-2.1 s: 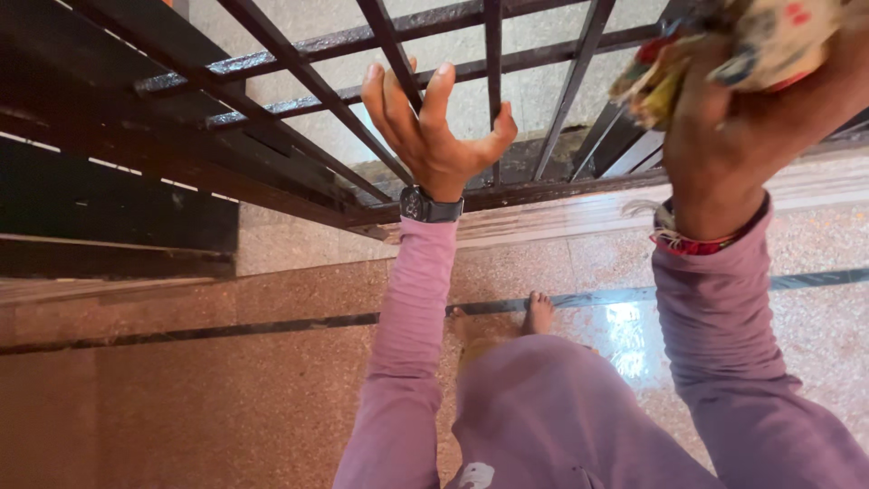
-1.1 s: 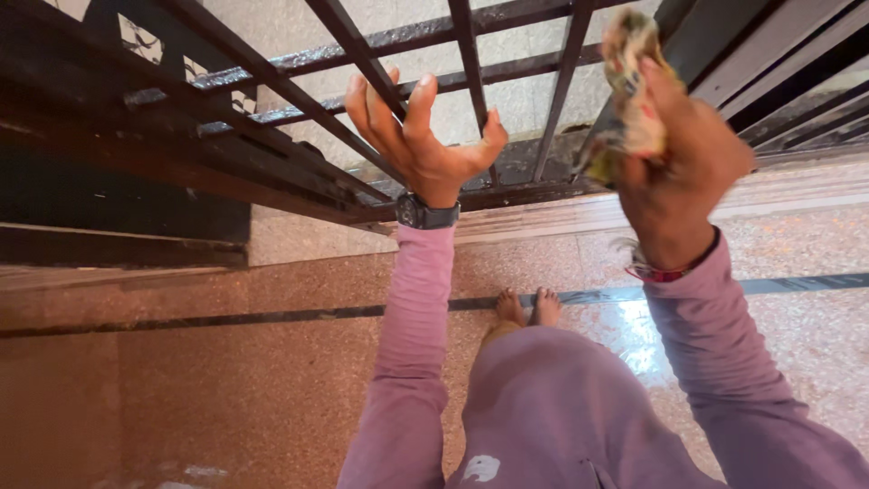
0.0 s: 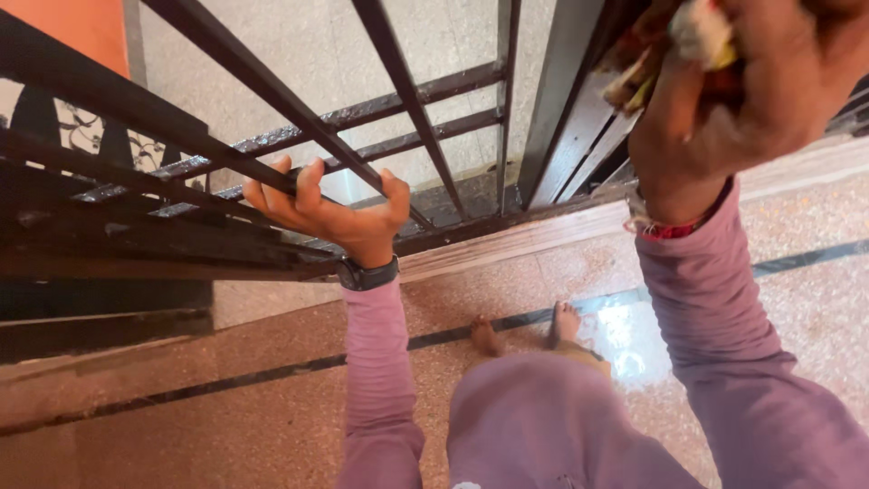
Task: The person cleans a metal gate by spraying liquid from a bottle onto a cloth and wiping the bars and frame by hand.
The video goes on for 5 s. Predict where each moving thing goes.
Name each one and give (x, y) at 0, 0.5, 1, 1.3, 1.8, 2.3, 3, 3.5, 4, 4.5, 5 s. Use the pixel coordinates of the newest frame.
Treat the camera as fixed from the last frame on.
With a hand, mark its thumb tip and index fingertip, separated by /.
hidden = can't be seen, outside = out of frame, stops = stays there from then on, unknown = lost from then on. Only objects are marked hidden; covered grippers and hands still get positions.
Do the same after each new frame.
crumpled patterned cloth: (675, 52) (603, 169) (694, 34) (605, 165) (653, 108) (575, 194) (582, 210) (583, 209) (588, 200) (647, 170) (627, 192)
left hand: (376, 172)/(319, 164) (477, 180)/(413, 192) (616, 58)/(568, 3) (632, 73)/(570, 46) (615, 80)/(548, 71) (611, 80)/(537, 67) (609, 82)/(533, 65) (629, 85)/(556, 73) (633, 78)/(565, 71) (633, 76)/(566, 66) (632, 78)/(562, 74)
right hand: (681, 38)/(700, 6) (605, 164)/(620, 146) (701, 16)/outside (601, 156)/(613, 136) (656, 92)/(681, 78) (589, 187)/(596, 165) (594, 183)/(591, 167) (600, 186)/(597, 173) (600, 172)/(596, 168) (655, 170)/(656, 148) (640, 184)/(638, 175)

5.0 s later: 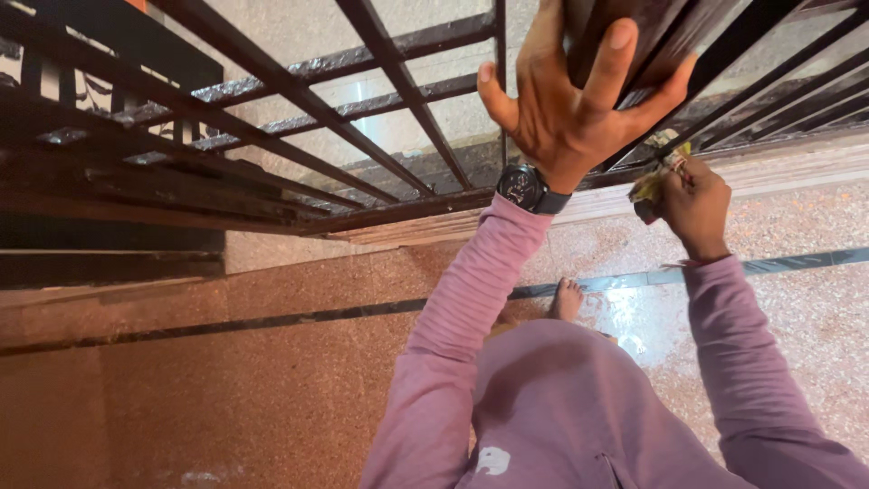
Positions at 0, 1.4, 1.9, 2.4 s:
crumpled patterned cloth: (657, 177) (732, 155) (701, 169) (744, 155)
left hand: (697, 46)/(624, 34) (792, 77)/(819, 38) unknown
right hand: (672, 170)/(672, 159) (738, 164)/(752, 133) (715, 167)/(723, 135) (759, 135)/(754, 125)

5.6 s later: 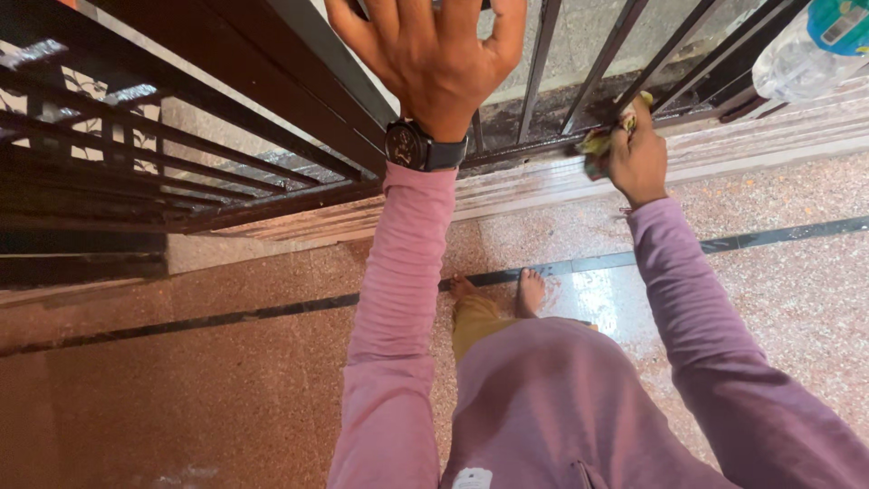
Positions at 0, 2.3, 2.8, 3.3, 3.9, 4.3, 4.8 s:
crumpled patterned cloth: (610, 140) (638, 120) hidden hidden (631, 124) (635, 134) (647, 135)
clear spray bottle with white and green trigger: (815, 43) (815, 43) outside outside (430, 236) (350, 257) (365, 255)
right hand: (622, 130)/(633, 88) (638, 114)/(643, 100) (617, 119)/(622, 101) (615, 120)/(628, 99) (640, 119)/(656, 101) (649, 131)/(657, 108) (664, 134)/(675, 108)

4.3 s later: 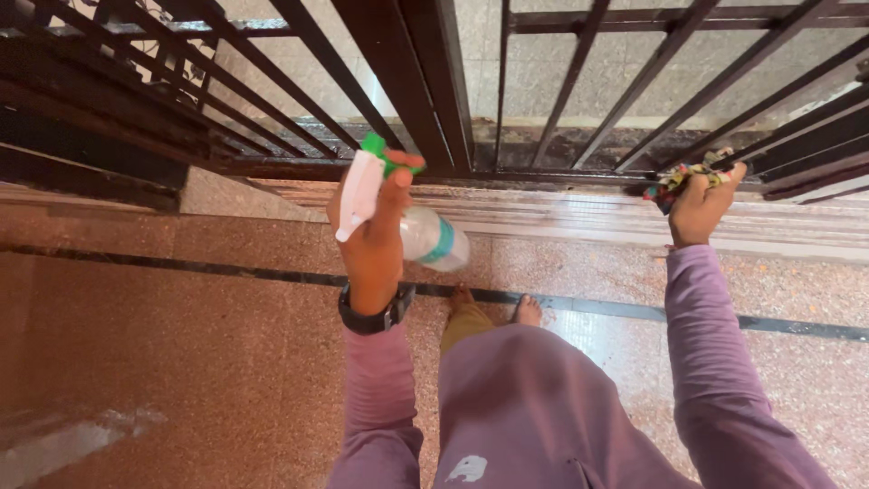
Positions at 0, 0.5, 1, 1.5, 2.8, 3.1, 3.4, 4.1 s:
crumpled patterned cloth: (688, 178) (699, 182) (707, 184) (709, 181) (665, 200) (492, 264) (475, 177) hidden
clear spray bottle with white and green trigger: (407, 221) (415, 224) (413, 222) (443, 230) (421, 230) (401, 252) (381, 240) (407, 228)
left hand: (403, 176)/(406, 171) (464, 199)/(428, 152) (447, 181)/(428, 173) (465, 212)/(453, 210) (452, 196)/(429, 180) (429, 210)/(410, 193) (415, 202)/(393, 184) (434, 210)/(415, 190)
right hand: (702, 178)/(716, 158) (716, 185)/(733, 162) (722, 183)/(745, 157) (719, 185)/(745, 161) (667, 202)/(709, 184) (491, 276)/(490, 246) (486, 204)/(480, 162) (447, 39)/outside

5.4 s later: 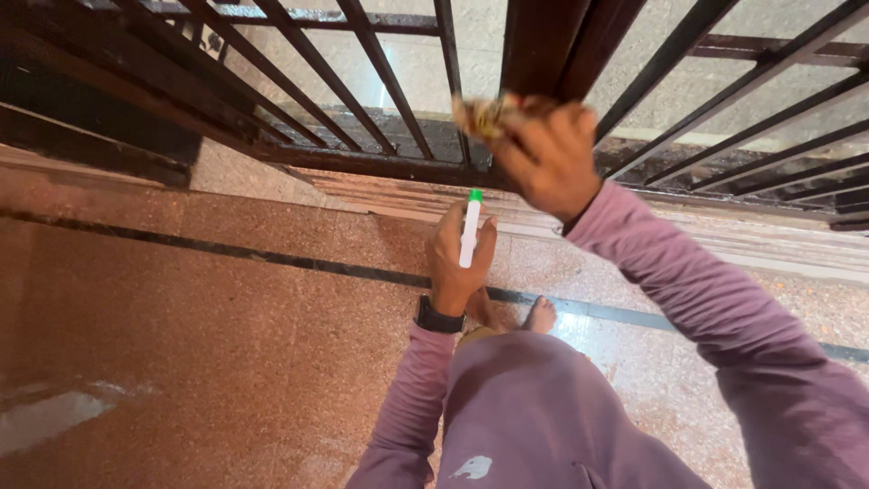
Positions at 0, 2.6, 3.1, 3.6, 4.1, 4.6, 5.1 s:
crumpled patterned cloth: (489, 117) hidden (512, 144) (505, 192) (491, 136) outside (498, 134)

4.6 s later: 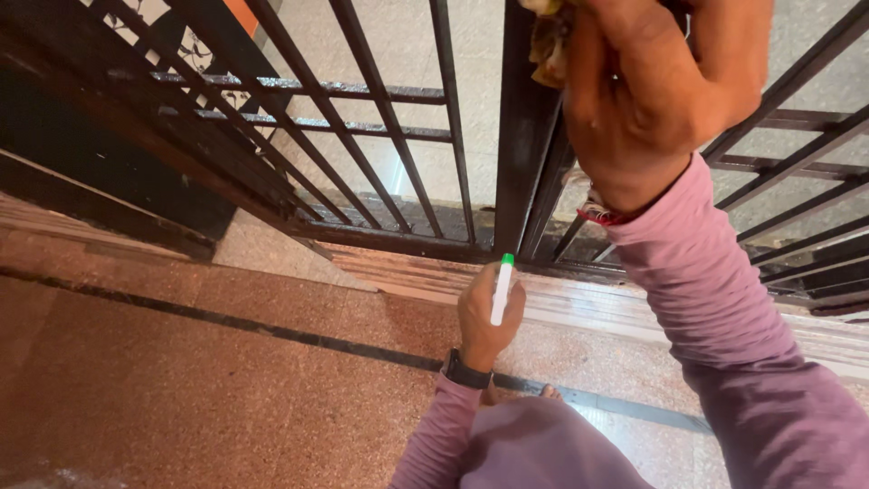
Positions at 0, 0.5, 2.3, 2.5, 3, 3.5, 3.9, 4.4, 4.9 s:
crumpled patterned cloth: (550, 38) (521, 201) hidden (562, 155) (529, 257) (521, 235) (525, 218) (524, 213) (517, 217)
clear spray bottle with white and green trigger: (502, 293) (504, 293) (495, 293) (496, 295) (496, 299) (513, 305) (522, 278) (553, 263) (546, 267)
left hand: (518, 283)/(509, 268) (522, 282)/(509, 266) (512, 282)/(503, 269) (515, 284)/(503, 273) (513, 289)/(507, 272) (527, 280)/(528, 253) (541, 252)/(539, 229) (559, 253)/(544, 226) (552, 255)/(537, 237)
right hand: (599, 10)/outside (523, 217)/(520, 210) unknown

